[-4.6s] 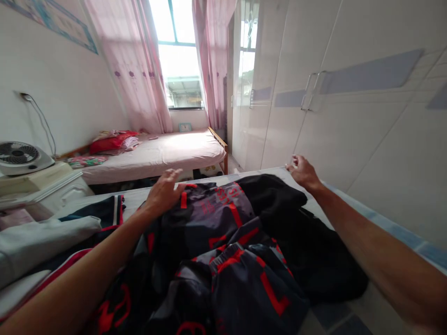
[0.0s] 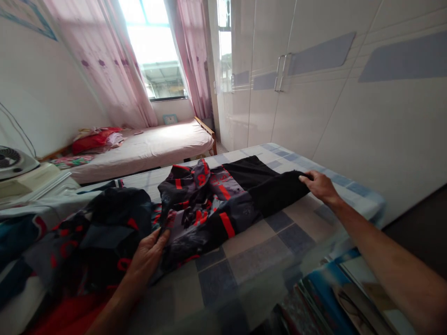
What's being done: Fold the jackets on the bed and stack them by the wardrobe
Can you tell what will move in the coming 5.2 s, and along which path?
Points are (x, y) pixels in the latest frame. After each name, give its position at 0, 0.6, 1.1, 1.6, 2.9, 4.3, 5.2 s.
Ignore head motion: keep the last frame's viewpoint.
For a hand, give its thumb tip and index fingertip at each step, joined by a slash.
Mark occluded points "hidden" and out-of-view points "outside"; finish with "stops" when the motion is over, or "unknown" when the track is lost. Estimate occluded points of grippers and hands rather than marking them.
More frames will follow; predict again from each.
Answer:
left hand: (175, 229)/(176, 228) (191, 243)/(197, 225) (197, 253)/(202, 230) (197, 255)/(203, 230) (190, 229)/(200, 215) unknown
right hand: (300, 178)/(301, 179) (280, 187)/(276, 187) (232, 172)/(233, 176) (200, 150)/(198, 149) (284, 197)/(285, 192) (248, 161)/(241, 159) (261, 160)/(256, 159)

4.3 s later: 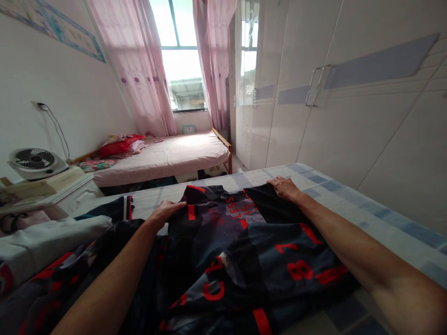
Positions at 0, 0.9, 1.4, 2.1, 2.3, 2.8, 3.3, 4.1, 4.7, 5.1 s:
black camouflage jacket with red lettering: (237, 251) (243, 247) (246, 261) (232, 264) (233, 276) (236, 273) (236, 259) (242, 284) (239, 263) (247, 267)
right hand: (276, 187)/(267, 183) (295, 189)/(288, 186) (296, 204)/(288, 204) (207, 191)/(208, 192) (221, 174)/(223, 171) (340, 263)/(332, 260) unknown

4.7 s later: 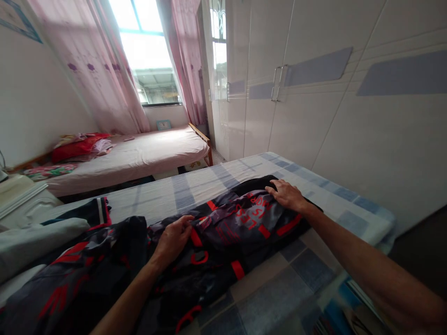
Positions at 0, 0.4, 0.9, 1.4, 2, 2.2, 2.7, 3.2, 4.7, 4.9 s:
black camouflage jacket with red lettering: (220, 237) (227, 239) (219, 242) (226, 242) (237, 242) (236, 246) (233, 243) (235, 240) (272, 222) (270, 224)
left hand: (192, 225)/(195, 219) (215, 245)/(217, 225) (68, 271)/(63, 261) unknown
right hand: (267, 187)/(271, 183) (245, 209)/(243, 197) (248, 213)/(244, 203) (246, 211)/(244, 200) (235, 218)/(233, 212) (216, 241)/(218, 234) (218, 204)/(217, 206) (214, 237)/(209, 220) (291, 225)/(272, 223) (310, 222)/(294, 222)

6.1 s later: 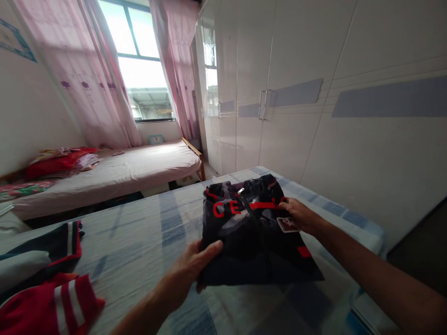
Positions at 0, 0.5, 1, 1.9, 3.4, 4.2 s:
black camouflage jacket with red lettering: (251, 233) (250, 254) (244, 251) (240, 237) (239, 250) (195, 177)
left hand: (222, 246)/(218, 261) (223, 231)/(222, 215) (204, 214)/(209, 216) (210, 216)/(211, 220) (224, 230)/(226, 218) (210, 218)/(208, 205)
right hand: (275, 210)/(272, 207) (251, 210)/(250, 200) unknown

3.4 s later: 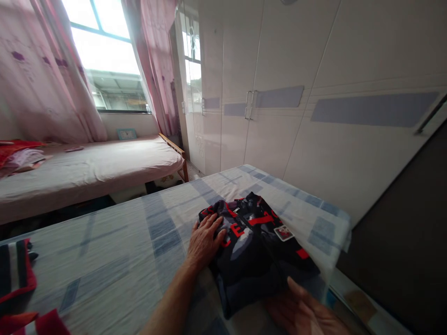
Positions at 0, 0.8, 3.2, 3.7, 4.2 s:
black camouflage jacket with red lettering: (253, 249) (248, 183) (320, 225) stops
left hand: (224, 230)/(224, 218) (209, 218)/(204, 206) unknown
right hand: (290, 280)/(273, 280) (267, 178)/(270, 175) unknown

